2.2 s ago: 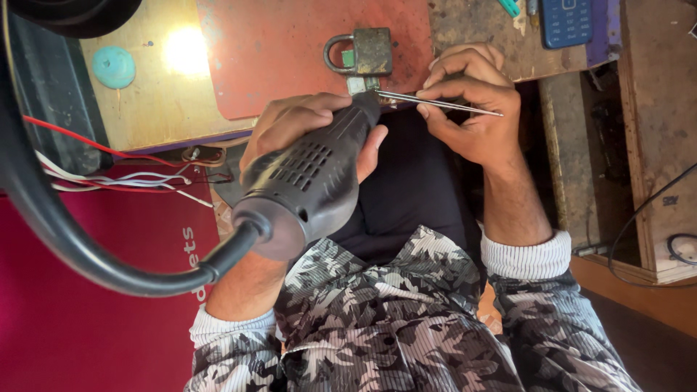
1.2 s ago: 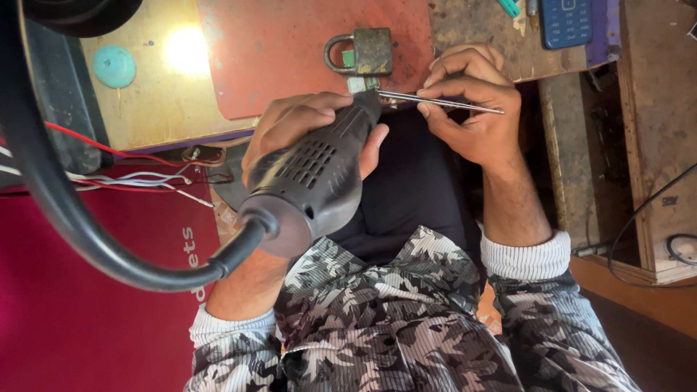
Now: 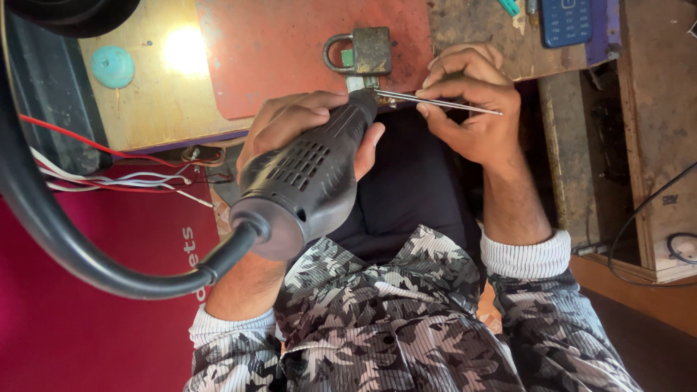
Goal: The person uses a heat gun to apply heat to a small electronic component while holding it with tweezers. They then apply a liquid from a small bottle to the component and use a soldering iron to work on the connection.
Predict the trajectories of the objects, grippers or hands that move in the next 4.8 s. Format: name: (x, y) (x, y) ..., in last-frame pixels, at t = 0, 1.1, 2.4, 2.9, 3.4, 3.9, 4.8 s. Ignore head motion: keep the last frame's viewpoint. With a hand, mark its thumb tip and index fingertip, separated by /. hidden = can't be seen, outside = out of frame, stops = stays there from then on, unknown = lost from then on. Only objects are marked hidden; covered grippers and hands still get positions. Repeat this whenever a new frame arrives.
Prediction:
black heat gun: (304, 174) (300, 177) (308, 173) (304, 174) (293, 174) stops

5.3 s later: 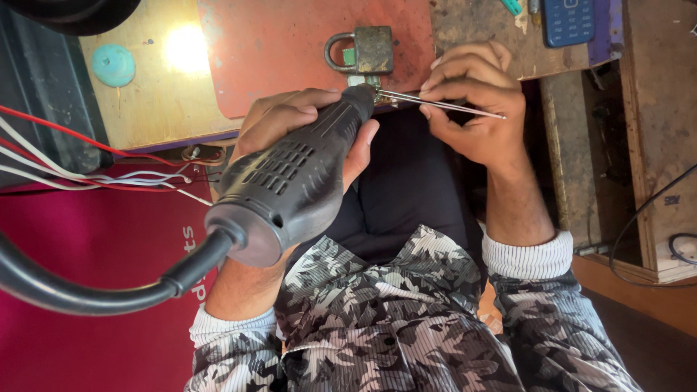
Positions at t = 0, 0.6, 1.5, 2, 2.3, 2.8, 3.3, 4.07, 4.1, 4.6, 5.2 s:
black heat gun: (288, 175) (286, 176) (286, 177) (300, 171) (299, 172) (297, 173) (296, 172) (294, 169) (294, 169) (300, 169) (301, 169)

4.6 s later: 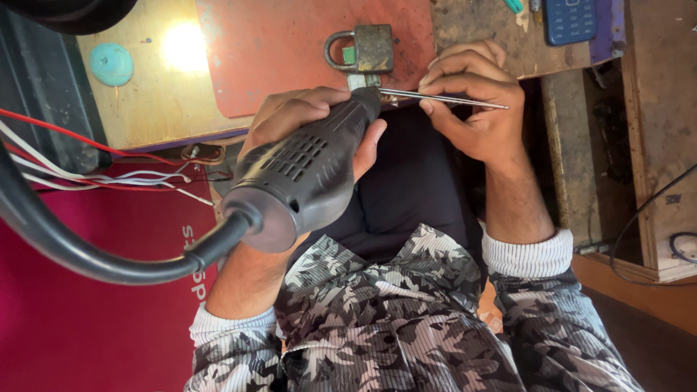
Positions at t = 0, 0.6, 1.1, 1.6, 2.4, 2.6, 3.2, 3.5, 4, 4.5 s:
black heat gun: (301, 169) (301, 169) (302, 169) (305, 169) (292, 171) (286, 172) (286, 173) (286, 173) (265, 175) (240, 180)
metal tweezers: (442, 99) (442, 99) (442, 100) (442, 99) (442, 100) (442, 100) (441, 100) (441, 101) (479, 85) (579, 63)
tiny dark electronic component: hidden hidden hidden hidden hidden hidden hidden hidden (403, 69) (504, 27)
left hand: (382, 134)/(321, 102) (381, 131)/(317, 101) (381, 131)/(317, 101) (385, 133)/(322, 103) (380, 133)/(314, 103) (377, 135)/(306, 108) (377, 137)/(308, 107) (378, 134)/(305, 106) (368, 129)/(292, 106) (353, 120)/(263, 109)
right hand: (423, 102)/(428, 90) (421, 102)/(426, 91) (422, 103)/(427, 91) (422, 104)/(427, 92) (422, 103)/(426, 92) (422, 104)/(426, 93) (421, 104)/(426, 92) (422, 102)/(427, 92) (457, 80)/(465, 71) (554, 56)/(565, 49)

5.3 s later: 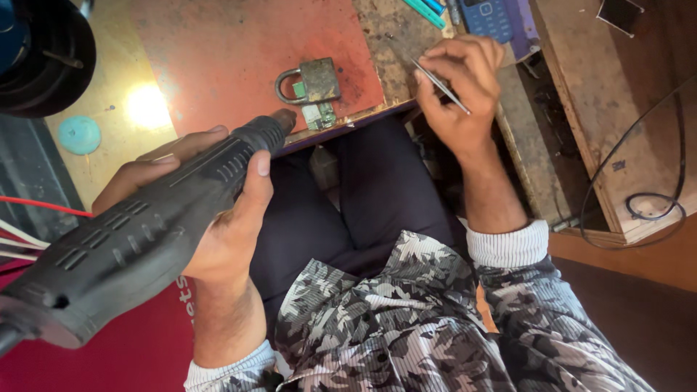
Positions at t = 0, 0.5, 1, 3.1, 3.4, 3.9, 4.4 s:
black heat gun: (139, 231) (137, 228) (152, 224) (130, 233) (136, 232) (138, 234) (143, 232)
metal tweezers: (433, 79) (421, 79) (394, 50) (374, 38) stops
small white bottle with red nozzle cap: hidden hidden hidden (444, 12) (425, 72) (407, 86) (405, 85)
tiny dark electronic component: (391, 38) (383, 26) hidden hidden hidden hidden hidden
left hand: (259, 147)/(155, 165) (259, 146)/(155, 153) (269, 147)/(163, 155) (259, 151)/(147, 152) (263, 151)/(153, 149) (264, 150)/(156, 153) (267, 150)/(159, 149)
right hand: (421, 72)/(428, 60) (412, 71)/(418, 62) (390, 49)/(389, 30) (420, 25)/outside (409, 87)/(418, 49) (396, 103)/(404, 70) (390, 100)/(398, 67)

